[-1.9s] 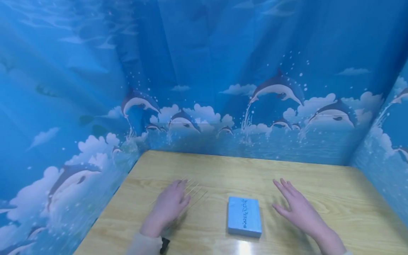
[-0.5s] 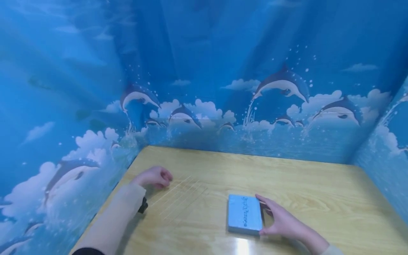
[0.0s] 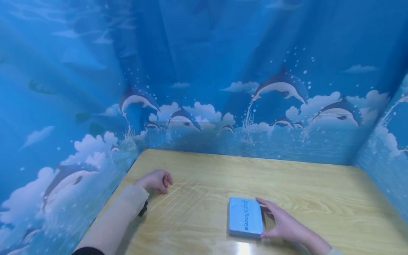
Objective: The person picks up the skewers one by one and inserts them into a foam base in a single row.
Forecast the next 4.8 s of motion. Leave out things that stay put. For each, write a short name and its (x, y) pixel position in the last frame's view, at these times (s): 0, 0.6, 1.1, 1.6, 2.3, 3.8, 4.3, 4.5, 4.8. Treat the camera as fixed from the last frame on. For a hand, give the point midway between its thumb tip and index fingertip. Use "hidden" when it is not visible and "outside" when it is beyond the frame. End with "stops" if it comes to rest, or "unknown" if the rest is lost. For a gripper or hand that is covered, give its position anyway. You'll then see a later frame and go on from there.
thin wooden skewer: (159, 196) (161, 194) (166, 183) (204, 167) (241, 176) (263, 190) (266, 192) stops
left hand: (168, 189) (166, 189) (172, 175) (205, 171) (242, 181) (264, 192) (267, 196) stops

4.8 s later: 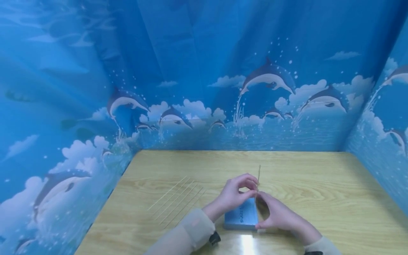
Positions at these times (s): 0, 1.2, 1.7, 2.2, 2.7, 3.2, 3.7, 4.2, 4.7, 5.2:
thin wooden skewer: (168, 193) (168, 193) (168, 193) (168, 193) (168, 193) (168, 193) (166, 194) (165, 193) (174, 173) (201, 170)
left hand: (258, 188) (200, 171) (176, 167) (169, 178) (171, 184) (172, 190) (171, 190) (169, 189) (176, 171) (201, 172)

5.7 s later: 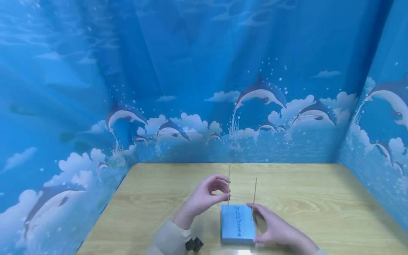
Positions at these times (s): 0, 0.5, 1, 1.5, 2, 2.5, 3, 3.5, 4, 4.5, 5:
thin wooden skewer: (229, 188) (242, 191) (248, 195) stops
left hand: (229, 190) (243, 191) (249, 193) (248, 194) (249, 196) (250, 197) (249, 197) (247, 197) (196, 179) (173, 187) (169, 201)

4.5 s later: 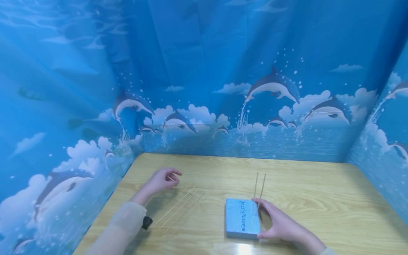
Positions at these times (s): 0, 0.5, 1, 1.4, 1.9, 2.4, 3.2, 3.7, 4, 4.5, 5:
thin wooden skewer: (171, 202) (171, 202) (171, 202) (172, 199) (171, 198) (183, 184) (223, 177) (242, 183) (247, 186) (250, 191) (251, 191)
left hand: (179, 179) (174, 193) (174, 198) (172, 198) (172, 195) (181, 184) (224, 181) (243, 187) (248, 188) (251, 193) (252, 193)

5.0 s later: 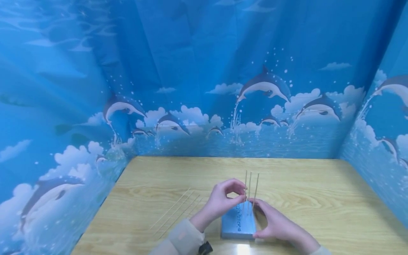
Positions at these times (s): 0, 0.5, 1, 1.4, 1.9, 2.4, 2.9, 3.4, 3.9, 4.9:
thin wooden skewer: (170, 208) (170, 208) (170, 208) (170, 208) (170, 208) (170, 208) (170, 208) (170, 208) (172, 207) (193, 178)
left hand: (246, 193) (246, 194) (246, 193) (246, 196) (224, 183) (188, 177) (176, 197) (174, 204) (173, 205) (197, 178)

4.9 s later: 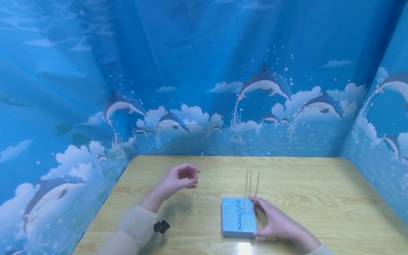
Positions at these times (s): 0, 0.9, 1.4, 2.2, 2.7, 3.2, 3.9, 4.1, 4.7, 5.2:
thin wooden skewer: (193, 177) (236, 186) (239, 188) stops
left hand: (198, 177) (237, 186) (240, 188) (241, 190) (240, 191) (241, 190) (228, 183) (206, 176) (178, 189) (175, 205)

